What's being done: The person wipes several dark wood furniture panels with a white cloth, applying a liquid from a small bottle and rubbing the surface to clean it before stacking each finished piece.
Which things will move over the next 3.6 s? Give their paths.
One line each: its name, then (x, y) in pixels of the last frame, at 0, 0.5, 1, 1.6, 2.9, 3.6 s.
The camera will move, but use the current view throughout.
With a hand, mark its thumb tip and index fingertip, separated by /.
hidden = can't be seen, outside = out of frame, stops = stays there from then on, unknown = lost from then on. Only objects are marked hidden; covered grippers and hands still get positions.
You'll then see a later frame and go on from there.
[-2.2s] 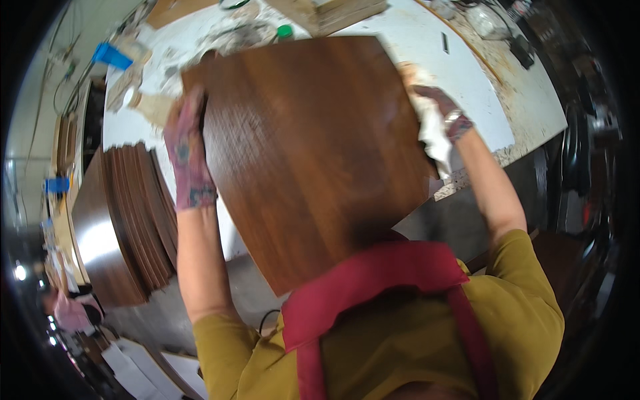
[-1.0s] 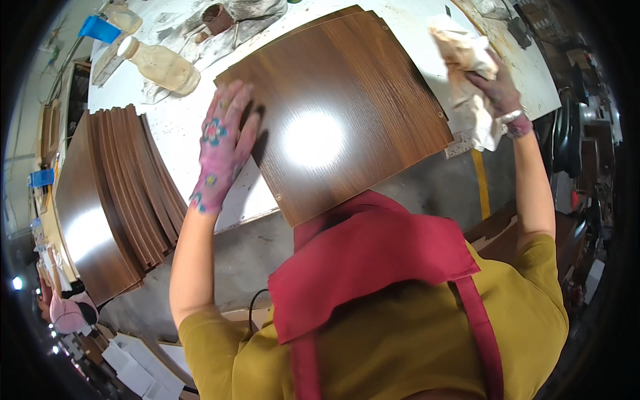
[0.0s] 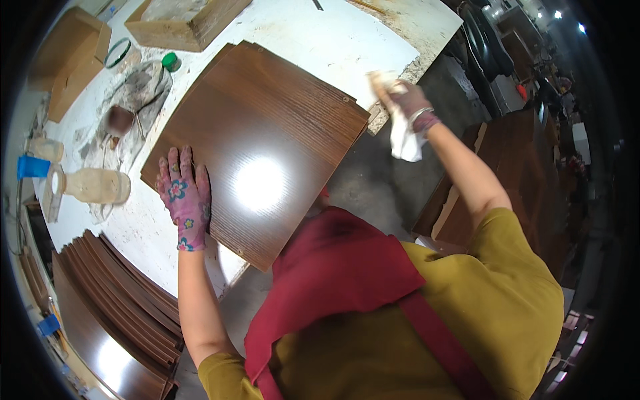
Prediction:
white wiping cloth: (398, 118) (373, 91) (260, 74) (343, 82) (299, 45) (425, 134)
left hand: (200, 167)/(186, 147) (207, 89)/(185, 78) (210, 91)/(195, 84) (216, 81)/(198, 85) (226, 74)/(209, 81) (217, 70)/(209, 66)
right hand: (387, 99)/(388, 91) (380, 112)/(362, 82) (246, 69)/(238, 59) (324, 54)/(325, 46) (271, 38)/(275, 32) (417, 133)/(411, 116)

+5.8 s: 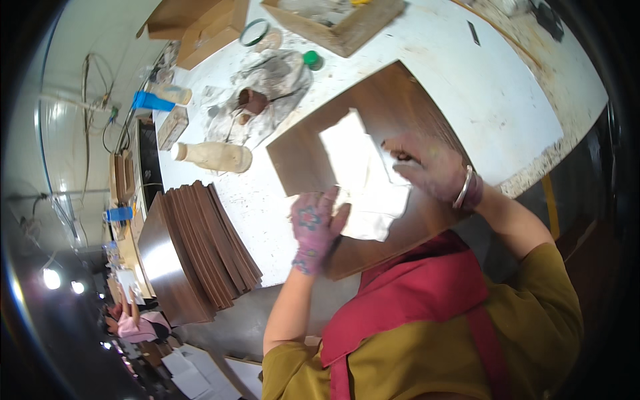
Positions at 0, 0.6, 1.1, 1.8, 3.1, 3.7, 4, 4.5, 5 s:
white wiping cloth: (360, 180) (367, 191) (366, 189) (365, 188) (368, 189) (371, 188) (367, 188) (361, 186) (351, 182)
thin wooden swab stick: hidden (278, 114) (276, 104) (294, 98) (250, 78) (271, 70) (266, 67) (492, 120) (500, 188)
left hand: (342, 203)/(334, 187) (366, 208)/(351, 187) (365, 209)/(351, 187) (361, 208)/(343, 189) (366, 209)/(352, 188) (368, 211)/(355, 188) (364, 208)/(352, 188) (341, 206)/(335, 189) (331, 204)/(323, 185)
right hand: (397, 166)/(389, 148) (283, 108)/(279, 107) (282, 112)/(284, 108) (294, 89)/(294, 90) (260, 86)/(258, 83) (271, 62)/(269, 66) (272, 59)/(270, 62) (503, 102)/(497, 112) (512, 176)/(508, 175)

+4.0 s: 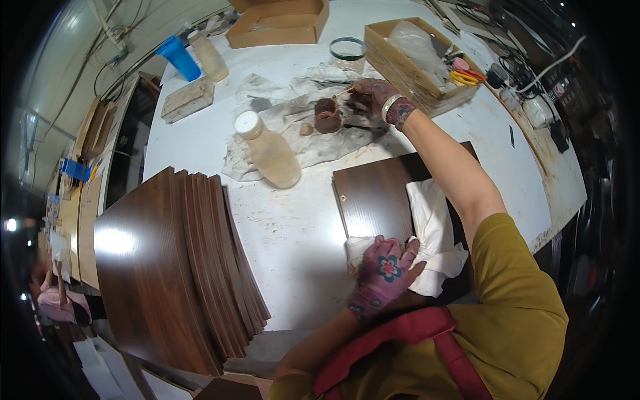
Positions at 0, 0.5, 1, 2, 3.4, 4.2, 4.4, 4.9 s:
white wiping cloth: (428, 243) (413, 240) (400, 235) (407, 236) (404, 235) (415, 237) stops
thin wooden swab stick: (346, 91) (527, 207) (512, 256) (508, 256) (503, 256) (519, 226) (516, 247) (507, 255)
left hand: (419, 261)/(413, 241) (394, 257)/(394, 238) (385, 253)/(380, 233) (387, 254)/(390, 235) (387, 254)/(386, 235) (394, 256)/(395, 235) stops
right hand: (356, 86)/(352, 88) (533, 194)/(526, 200) (519, 247)/(514, 247) (512, 248)/(510, 246) (509, 244)/(507, 248) (528, 214)/(523, 217) (523, 235)/(521, 238) (515, 246)/(511, 246)

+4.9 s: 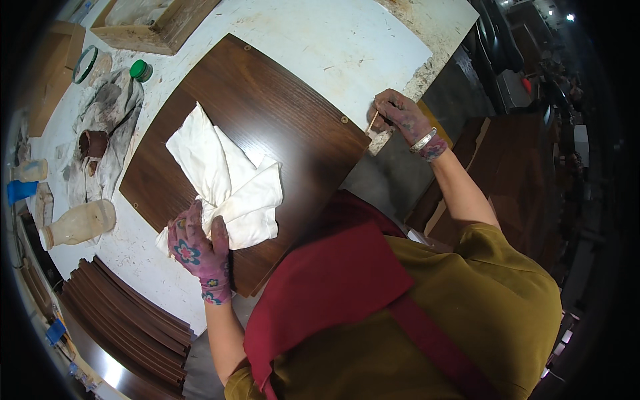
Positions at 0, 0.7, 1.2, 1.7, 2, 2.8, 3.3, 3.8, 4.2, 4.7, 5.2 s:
dark wood panel: (108, 365) (108, 365) (108, 365) (108, 365) (108, 365) (108, 365) (108, 365) (108, 365) (108, 365) (118, 333) (128, 353)
white wiping cloth: (224, 182) (223, 184) (227, 183) (229, 179) (226, 191) (267, 191) (372, 84) (376, 79) (264, 203) (163, 332) (147, 332)
thin wooden swab stick: (372, 122) (372, 121) (370, 108) (133, 102) (103, 167) stops
left hand: (216, 217)/(197, 200) (214, 218)/(196, 200) (217, 215)/(198, 201) (228, 213)/(207, 199) (226, 215)/(204, 204) (261, 238)/(236, 217) (244, 228)/(232, 205) (300, 209)/(272, 181) (190, 362)/(171, 352) (153, 399)/outside outside
right hand: (380, 105)/(376, 106) (378, 104)/(374, 106) (378, 86)/(375, 87) (158, 81)/(159, 80) (131, 120)/(120, 102) (270, 251)/(237, 220) (363, 92)/(358, 74) (390, 68)/(374, 38) (275, 173)/(236, 173) (139, 342)/(145, 329) (131, 349)/(130, 345)

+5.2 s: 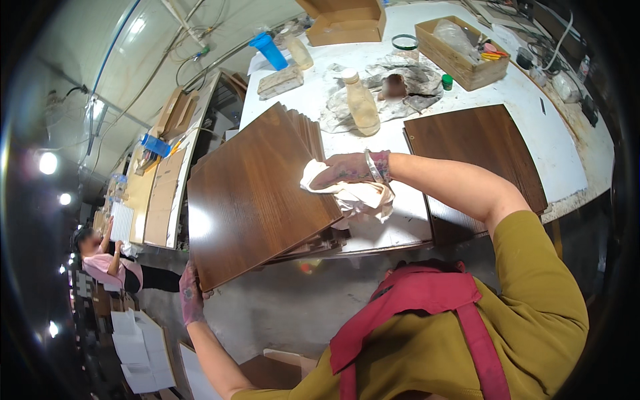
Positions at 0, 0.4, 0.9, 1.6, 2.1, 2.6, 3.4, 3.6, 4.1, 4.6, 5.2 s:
dark wood panel: (258, 200) (272, 206) (456, 195) (474, 185) (465, 183) (465, 182) (474, 179) (469, 179) (472, 181) (551, 151) (496, 164)
white wiping cloth: (350, 192) (389, 198) (560, 159) (547, 156) (490, 119) (485, 128) (468, 194) (447, 223) (464, 193) (578, 114) (565, 165)
left hand: (189, 263)/(201, 263) (225, 288)/(223, 282) (426, 239)/(423, 228) (435, 208)/(426, 203) (422, 222)/(419, 211) (426, 218)/(420, 211) (417, 209)/(420, 212) (414, 210)/(416, 211) (415, 211)/(415, 212) (561, 120)/(544, 90) (502, 227)/(507, 199)
right hand: (320, 184)/(308, 186) (379, 192)/(366, 187) (574, 145)/(565, 129) (521, 142)/(518, 140) (471, 134)/(474, 127) (469, 146)/(472, 137) (472, 227)/(462, 217) (462, 237)/(452, 229) (468, 206)/(467, 196) (565, 89)/(544, 77) (559, 149)/(553, 140)

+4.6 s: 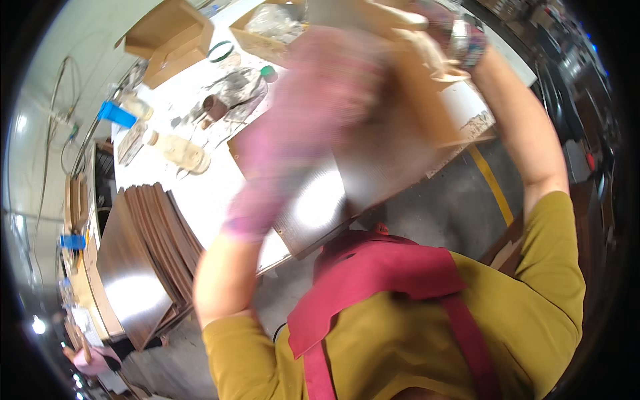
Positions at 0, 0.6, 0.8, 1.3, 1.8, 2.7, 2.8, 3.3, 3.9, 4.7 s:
dark wood panel: (395, 105) (347, 135) (334, 150) (322, 154) stops
white wiping cloth: (425, 40) (445, 97) (434, 77) (277, 124) (318, 92) (337, 82) (337, 82) (350, 72) (340, 79) (338, 79)
small brown putty lump: (208, 120) (208, 120) (208, 120) (208, 120) (208, 120) (208, 120) (208, 120) (208, 120) (215, 132) (225, 150)
left hand: (361, 75)/(324, 43) (371, 205)/(364, 174) (358, 214)/(354, 185) (359, 221)/(358, 193) (366, 219)/(363, 189) (204, 157)/(205, 154) (227, 162)/(225, 154) (316, 196)/(312, 177) (210, 117)/(200, 117) (221, 151)/(223, 147)
right hand: (386, 18)/(355, 17) (430, 84)/(420, 76) (423, 57)/(419, 55) (282, 139)/(277, 128) (295, 110)/(293, 98) (337, 107)/(330, 97) (337, 107)/(330, 97) (351, 90)/(348, 82) (338, 102)/(336, 90) (337, 103)/(335, 90)

